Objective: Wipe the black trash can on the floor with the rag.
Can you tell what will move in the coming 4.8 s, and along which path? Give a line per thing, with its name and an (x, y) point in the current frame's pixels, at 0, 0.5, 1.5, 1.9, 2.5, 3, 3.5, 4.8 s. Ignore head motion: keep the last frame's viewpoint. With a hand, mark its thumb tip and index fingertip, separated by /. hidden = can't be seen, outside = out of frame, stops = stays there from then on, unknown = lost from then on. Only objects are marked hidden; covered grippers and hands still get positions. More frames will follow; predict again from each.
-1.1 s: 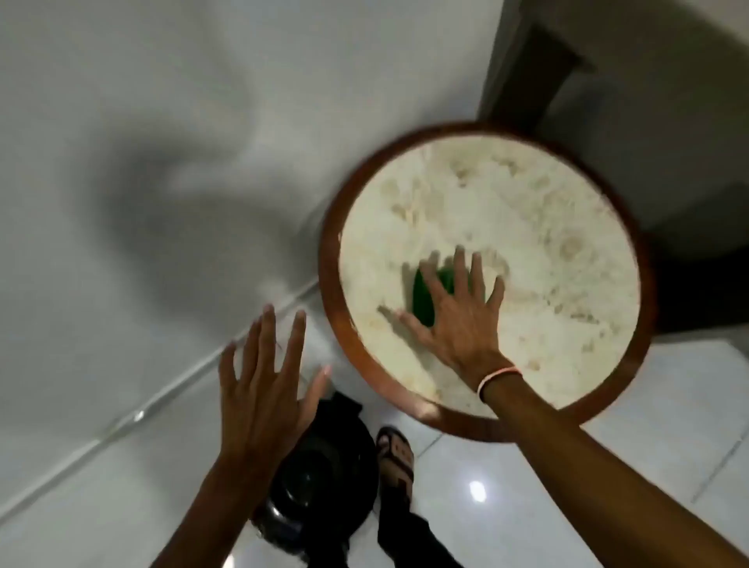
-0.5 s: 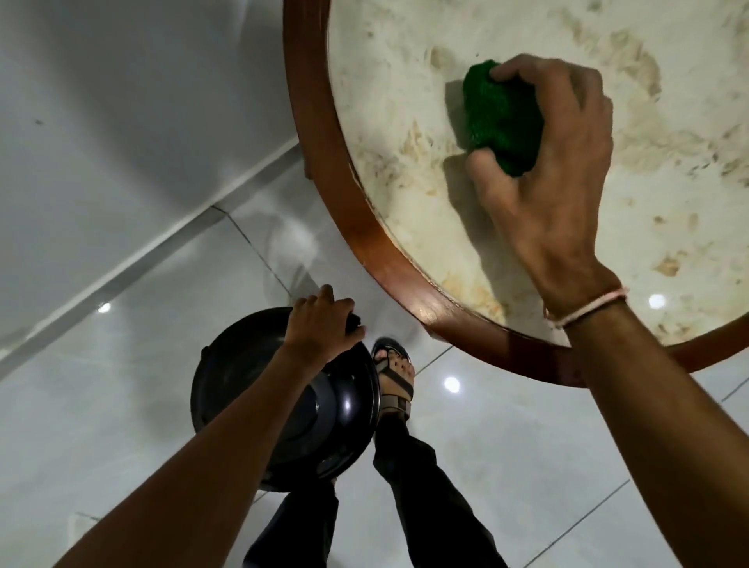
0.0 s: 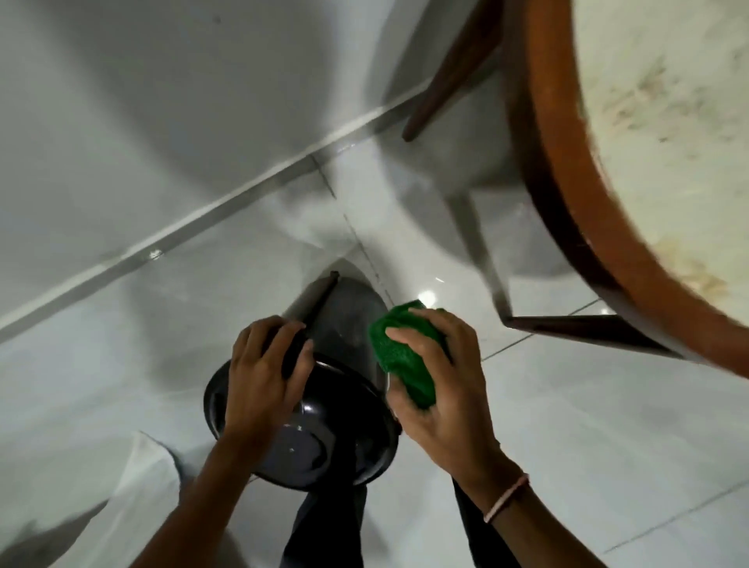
green rag: (405, 349) (320, 331) (295, 379) (255, 395) (310, 326) (324, 329) (348, 312) (332, 342)
black trash can: (316, 392) (283, 400) (263, 407) (280, 394) (292, 387) (278, 391) (295, 376) (294, 391)
left hand: (304, 341)/(296, 328) (269, 384)/(249, 335) (215, 421)/(207, 380) (201, 392)/(204, 360) (242, 386)/(236, 345) (235, 410)/(207, 360) (231, 377)/(208, 337) (311, 415)/(317, 370)
right hand: (393, 375)/(393, 328) (317, 340)/(310, 305) (286, 388)/(286, 354) (244, 423)/(227, 388) (304, 329)/(304, 300) (318, 330)/(324, 304) (342, 311)/(347, 292) (320, 345)/(322, 319)

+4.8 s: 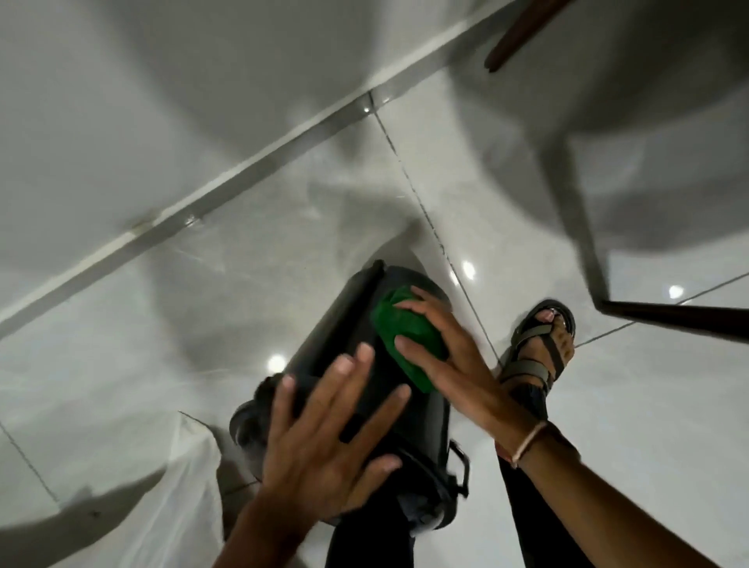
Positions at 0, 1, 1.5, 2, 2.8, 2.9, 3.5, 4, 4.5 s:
green rag: (408, 336) (453, 375) (458, 379) (461, 370) (428, 434) (450, 381) (436, 370) (464, 367) (535, 275)
black trash can: (357, 392) (355, 476) (382, 490) (379, 477) (382, 466) (383, 471) (380, 478) (388, 478) (377, 425)
left hand: (392, 438)/(395, 375) (313, 493)/(263, 455) (398, 507)/(346, 448) (378, 477)/(341, 414) (380, 490)/(341, 426) (379, 491)/(349, 425) (388, 492)/(367, 427) (418, 495)/(404, 456) (399, 319)/(379, 352)
right hand: (395, 340)/(395, 306) (442, 377)/(442, 346) (447, 376)/(443, 345) (450, 362)/(457, 337) (421, 449)/(401, 402) (448, 386)/(437, 357) (432, 372)/(430, 350) (455, 374)/(457, 350) (577, 259)/(529, 258)

